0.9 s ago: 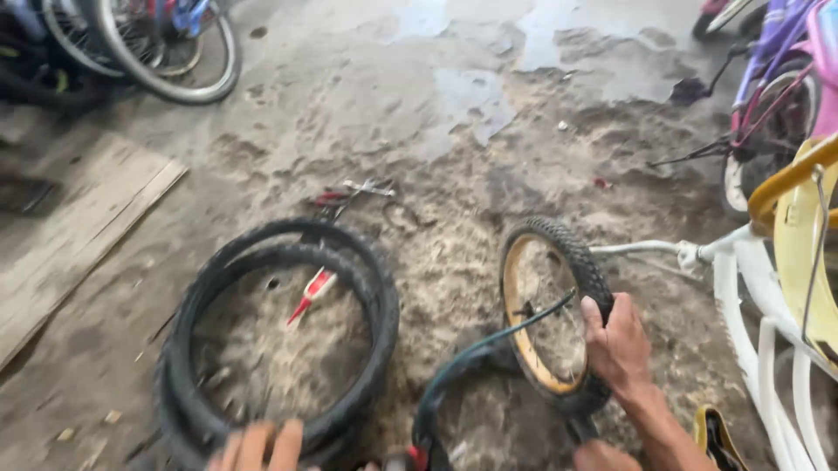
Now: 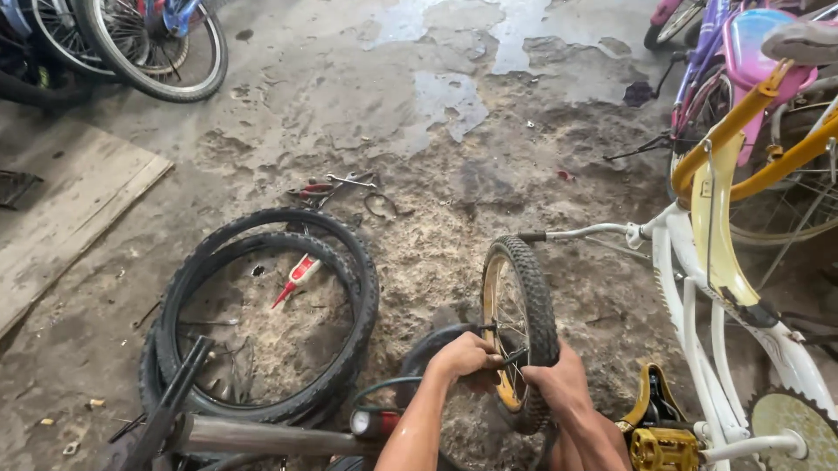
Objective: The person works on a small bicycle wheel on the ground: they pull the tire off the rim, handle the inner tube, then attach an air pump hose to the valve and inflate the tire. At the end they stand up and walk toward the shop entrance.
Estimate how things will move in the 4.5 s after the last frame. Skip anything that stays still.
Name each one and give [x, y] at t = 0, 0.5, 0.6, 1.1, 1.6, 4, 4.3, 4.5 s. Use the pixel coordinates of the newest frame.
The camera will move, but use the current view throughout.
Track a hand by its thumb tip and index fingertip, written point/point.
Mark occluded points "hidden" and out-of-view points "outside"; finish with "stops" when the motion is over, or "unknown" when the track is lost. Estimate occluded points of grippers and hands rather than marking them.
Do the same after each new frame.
small bicycle wheel with yellow rim: [517, 332] [530, 338] [528, 337] [519, 331] [507, 313] hidden [498, 277] [485, 284]
floor air pump with red gauge and green hose: [268, 436] [308, 445] [308, 446] [312, 432] [256, 445] outside outside outside
left hand: [499, 357]/[503, 364] [531, 363]/[526, 368] [527, 362]/[520, 361] [525, 365]/[532, 354] [451, 370]/[431, 351] outside outside outside
right hand: [526, 371]/[528, 348] [546, 372]/[562, 357] [545, 373]/[562, 357] [534, 369]/[541, 353] [518, 311]/[549, 299] unknown

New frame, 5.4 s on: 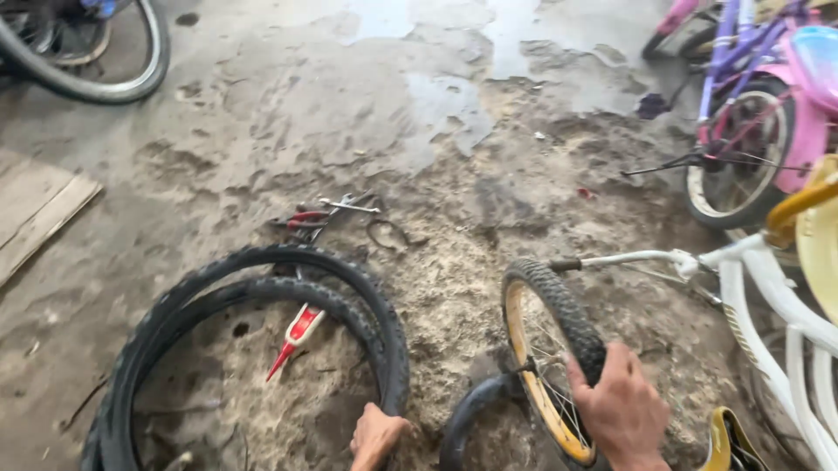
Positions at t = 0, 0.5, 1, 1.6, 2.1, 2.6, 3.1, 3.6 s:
small bicycle wheel with yellow rim: [555, 360] [575, 369] [597, 370] [592, 355] [569, 334] [574, 359] [563, 344] [623, 304]
pair of black bicycle tires: [249, 373] [196, 312] [180, 325] [155, 345] [158, 357] [142, 341] [167, 343] hidden
left hand: [408, 423]/[376, 413] [301, 345]/[274, 342] unknown
right hand: [570, 356]/[611, 350] [586, 363]/[623, 364] [609, 340]/[638, 339] [619, 346]/[656, 339] [587, 323]/[623, 314] [598, 326]/[623, 328] [587, 343]/[610, 335] [682, 357]/[695, 328]

